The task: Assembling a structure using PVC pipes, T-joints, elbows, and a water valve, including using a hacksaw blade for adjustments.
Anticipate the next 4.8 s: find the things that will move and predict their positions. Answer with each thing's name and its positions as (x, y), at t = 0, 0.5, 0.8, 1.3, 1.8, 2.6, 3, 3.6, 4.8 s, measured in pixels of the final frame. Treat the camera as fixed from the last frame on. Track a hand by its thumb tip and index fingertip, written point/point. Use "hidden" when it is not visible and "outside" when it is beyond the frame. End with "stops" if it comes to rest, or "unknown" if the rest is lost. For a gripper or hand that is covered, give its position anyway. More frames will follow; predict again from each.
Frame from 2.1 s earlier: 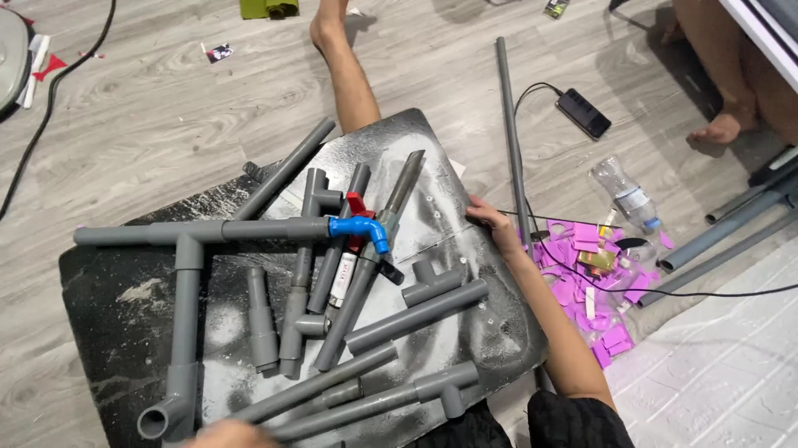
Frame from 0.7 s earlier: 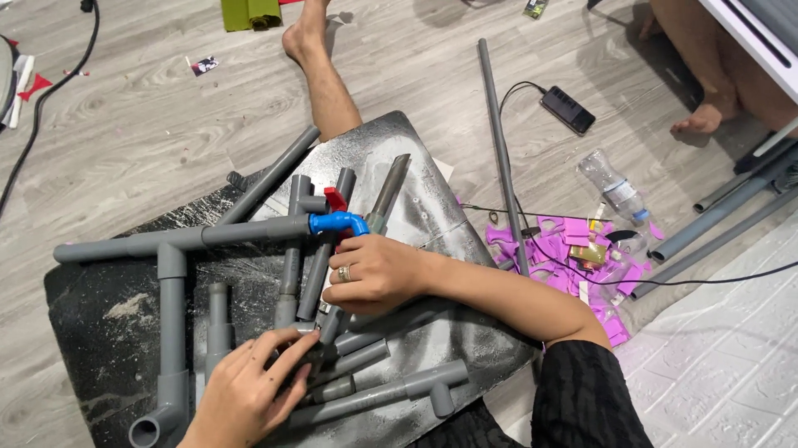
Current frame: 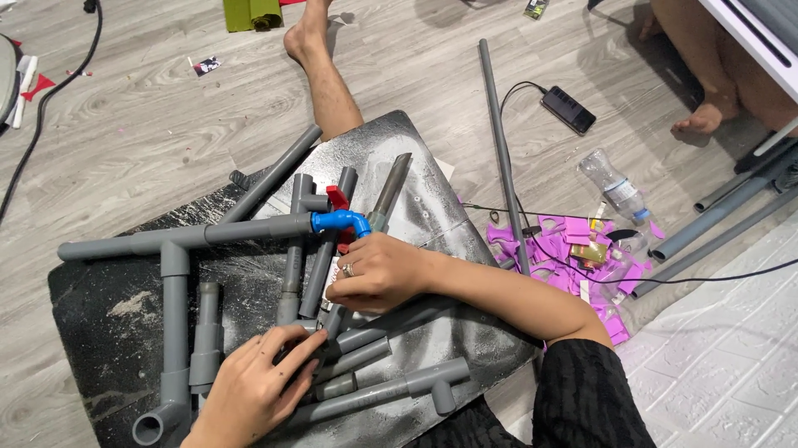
left hand: (307, 369)/(322, 332) (310, 366)/(323, 333) (307, 364)/(322, 330) (309, 364)/(322, 329) (310, 363)/(322, 330) (310, 364)/(321, 329) (309, 364)/(322, 329) (308, 362)/(323, 328) (299, 342)/(292, 314)
right hand: (337, 291)/(337, 293) (334, 292)/(335, 294) (334, 294)/(335, 295) (334, 296)/(335, 296) (336, 296)/(335, 296) (334, 298)/(334, 298) (334, 297)/(335, 297) (334, 297)/(333, 296) (331, 320)/(323, 322)

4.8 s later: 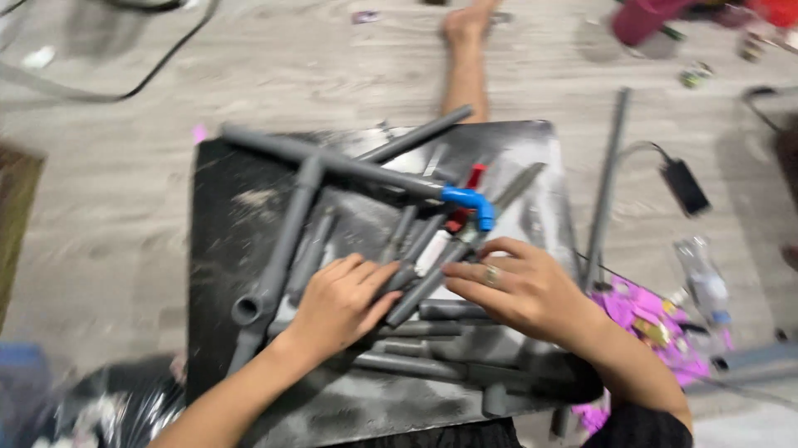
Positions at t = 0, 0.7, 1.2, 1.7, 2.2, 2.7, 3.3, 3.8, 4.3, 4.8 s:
grey pipe with blue and red tap: (426, 189) (426, 189) (426, 189) (426, 189) (426, 189) (426, 189) (426, 189) (408, 201) (402, 169) (526, 100)
grey PVC T-joint with pipe stub: (314, 161) (314, 161) (314, 161) (314, 161) (314, 161) (314, 161) (314, 161) (298, 167) (258, 116) outside
grey PVC T-joint: (254, 311) (254, 311) (254, 311) (254, 311) (254, 311) (254, 311) (247, 311) (241, 311) (219, 286) (321, 150)
medium grey PVC pipe: (289, 233) (289, 233) (289, 233) (289, 233) (289, 233) (289, 233) (289, 233) (274, 230) (239, 196) (371, 77)
short grey PVC pipe: (239, 355) (239, 355) (239, 355) hidden hidden hidden hidden (205, 399) (206, 340) (254, 243)
short dark grey pipe with rim: hidden (405, 282) (405, 282) (405, 282) (404, 281) (403, 287) (394, 285) (391, 236) (401, 207) (383, 205)
left hand: (395, 292)/(398, 265) (388, 293)/(395, 262) (394, 296)/(400, 267) (380, 300)/(394, 267) (375, 296)/(397, 263) (386, 306)/(410, 281) (318, 261)/(294, 213) (273, 250)/(256, 235) (239, 225)/(220, 205) (342, 118)/(344, 70)
right hand: (471, 285)/(450, 284) (468, 369)/(460, 367) outside (521, 370)/(507, 373) (433, 307)/(434, 267) (433, 298)/(418, 267) (434, 286)/(429, 266) (420, 264)/(412, 254) (437, 278)/(424, 268) (472, 145)/(598, 54)

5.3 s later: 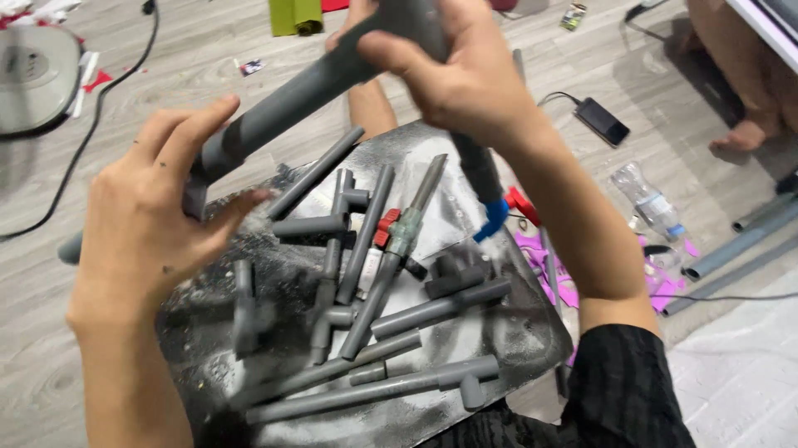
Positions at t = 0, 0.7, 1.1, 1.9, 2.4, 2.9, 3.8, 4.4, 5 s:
grey pipe with blue and red tap: (480, 174) (452, 198) (460, 202) (463, 233) (462, 227) (445, 186) (467, 196) (382, 248) (288, 237)
grey PVC T-joint with pipe stub: (411, 25) (416, 50) (425, 62) (414, 94) (409, 95) (376, 91) (362, 166) (401, 236) (400, 241)
grey PVC T-joint: (193, 174) (174, 224) (181, 227) (231, 253) (220, 276) (241, 302) (246, 323) (267, 342) (255, 342)
medium grey PVC pipe: (293, 102) (292, 131) (307, 145) (322, 165) (311, 177) (302, 190) (303, 238) (329, 296) (330, 284)
short grey PVC pipe: (81, 244) (74, 280) (103, 288) (120, 315) (105, 353) (159, 386) (154, 411) (156, 404) (167, 404)
left hand: (263, 195)/(230, 96) (228, 187)/(218, 155) (250, 222)/(231, 175) (268, 221)/(260, 183) (255, 289)/(277, 191) (273, 300)/(278, 221) (269, 331)/(277, 259) (285, 352)/(308, 302) (303, 305)/(289, 272)
right hand: (368, 48)/(364, 15) (368, 75)/(376, 52) (381, 86)/(381, 59) (382, 103)/(395, 108) (388, 103)/(396, 106) (412, 146)/(409, 101) (434, 213)/(383, 235) (372, 296)/(355, 304) (370, 276)/(385, 303)

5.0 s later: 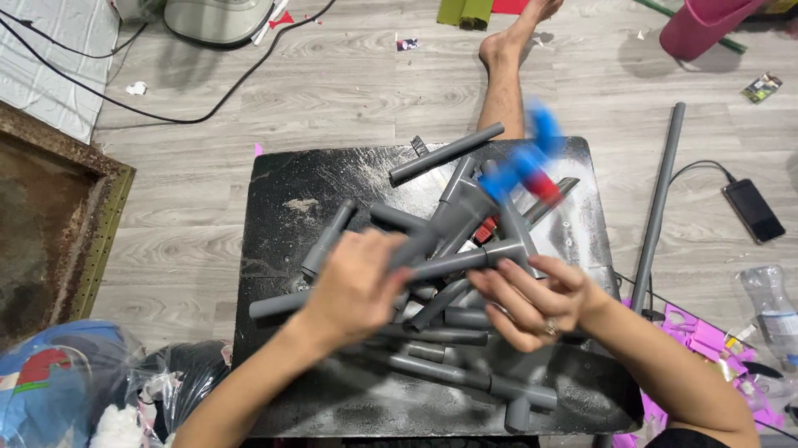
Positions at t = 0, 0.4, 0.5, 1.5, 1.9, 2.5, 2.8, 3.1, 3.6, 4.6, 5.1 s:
grey pipe with blue and red tap: (464, 209) (164, 204) (173, 241) (226, 279) stops
grey PVC T-joint with pipe stub: (514, 253) (502, 231) (494, 227) (485, 257) (531, 292) (586, 282) (585, 307) (552, 312) (622, 259) (591, 229) (583, 227)
grey PVC T-joint: (359, 287) (353, 284) (346, 274) (323, 265) (335, 258) (347, 260) (353, 259) (349, 265) (324, 248) (363, 229) (366, 229)
medium grey PVC pipe: (443, 265) (428, 257) (420, 253) (403, 262) (430, 276) (460, 261) (459, 275) (454, 294) (452, 250) (475, 221) (474, 215)
short grey PVC pipe: (281, 305) (281, 309) (278, 300) (263, 269) (241, 240) (239, 240) (245, 223) (257, 230) (208, 223) (255, 224) (260, 230)
stepped grey PVC reducer pipe: (328, 239) (328, 239) (328, 239) (308, 228) stops
left hand: (412, 273)/(410, 239) (161, 256)/(144, 250) (173, 283)/(156, 280) (268, 258)/(257, 206) (354, 275)/(348, 234) (357, 251)/(354, 230) (356, 225)/(360, 228) (364, 286)/(351, 274) (337, 184)/(313, 218) (352, 210)/(367, 202) (355, 212)/(369, 202)
right hand: (476, 273)/(487, 304) (553, 244)/(510, 219) (555, 223)/(507, 208) (456, 252)/(443, 250) (499, 286)/(472, 287) (524, 281)/(513, 261) (527, 297)/(514, 282) (529, 294)/(499, 306) (593, 267)/(576, 226) (569, 229)/(554, 211) (566, 226)/(560, 207)

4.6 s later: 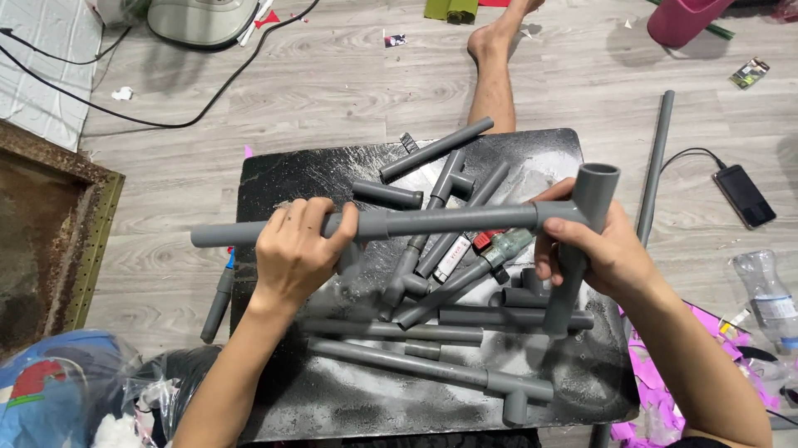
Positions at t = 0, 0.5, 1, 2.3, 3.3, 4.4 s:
grey PVC T-joint with pipe stub: (576, 220) (569, 219) (557, 231) (609, 171) (606, 221) (623, 217)
grey PVC T-joint: (349, 233) (353, 233) (357, 241) (396, 249) (380, 203) (405, 263)
medium grey PVC pipe: (461, 219) (460, 212) (453, 233) (503, 205) (502, 244) (515, 238)
short grey PVC pipe: (239, 234) (245, 240) (250, 237) (293, 272) hidden (346, 271)
left hand: (337, 214)/(352, 205) (340, 216)/(354, 206) (346, 221)/(361, 216) (386, 227)/(393, 220) (367, 242)/(372, 194) (422, 243)/(432, 219)
right hand: (554, 222)/(540, 204) (552, 219)/(545, 200) (518, 243)/(511, 214) (481, 168)/(498, 197) (490, 249)/(489, 227) (504, 242)/(474, 214)

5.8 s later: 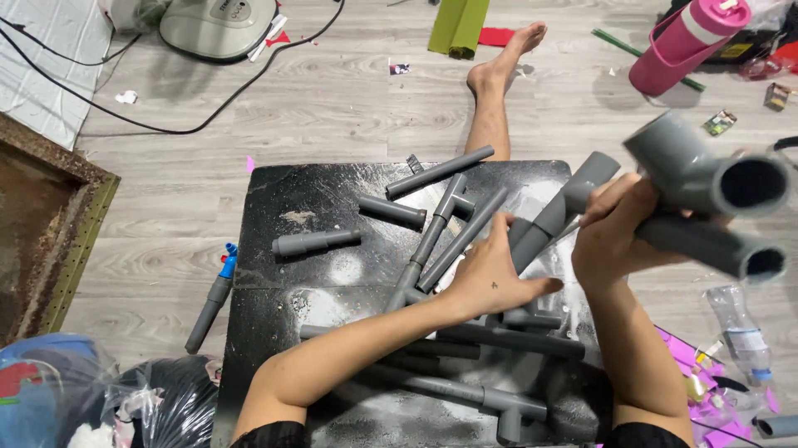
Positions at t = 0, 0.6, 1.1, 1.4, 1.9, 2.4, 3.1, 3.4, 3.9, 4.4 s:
grey PVC T-joint with pipe stub: (698, 174) (740, 201) (768, 206) (644, 126) (551, 294) (540, 290) (563, 247) (528, 263) (565, 267) (560, 277)
grey PVC T-joint: (577, 193) (573, 199) (579, 203) (675, 195) (534, 206) (508, 225) (466, 268) (427, 307) (362, 236) (375, 279)
medium grey PVC pipe: (630, 214) (652, 219) (671, 227) hidden hidden hidden (520, 269) (478, 303) (489, 272) (469, 280)
short grey PVC pipe: (524, 249) (520, 267) (535, 274) (473, 247) (178, 236) (189, 298) (170, 302) stops
short grey PVC pipe: (514, 233) (545, 276) (553, 285) (490, 236) (161, 226) (202, 288) (188, 287) stops
left hand: (556, 285)/(511, 218) (546, 302)/(551, 293) (547, 315)/(557, 306) (464, 280)/(459, 245) (183, 245)/(154, 222) (202, 300)/(181, 292) (260, 211)/(258, 197) (421, 331)/(430, 308) (354, 256)/(352, 241) (403, 300)/(399, 266)
right hand: (641, 182)/(724, 172) (679, 220)/(735, 165) (757, 252)/(752, 184) (625, 144)/(685, 109) (550, 231)/(547, 194) (538, 254)/(518, 205) (495, 273)/(473, 247) (464, 303)/(435, 298) (480, 278)/(477, 262) (472, 286)/(456, 282)

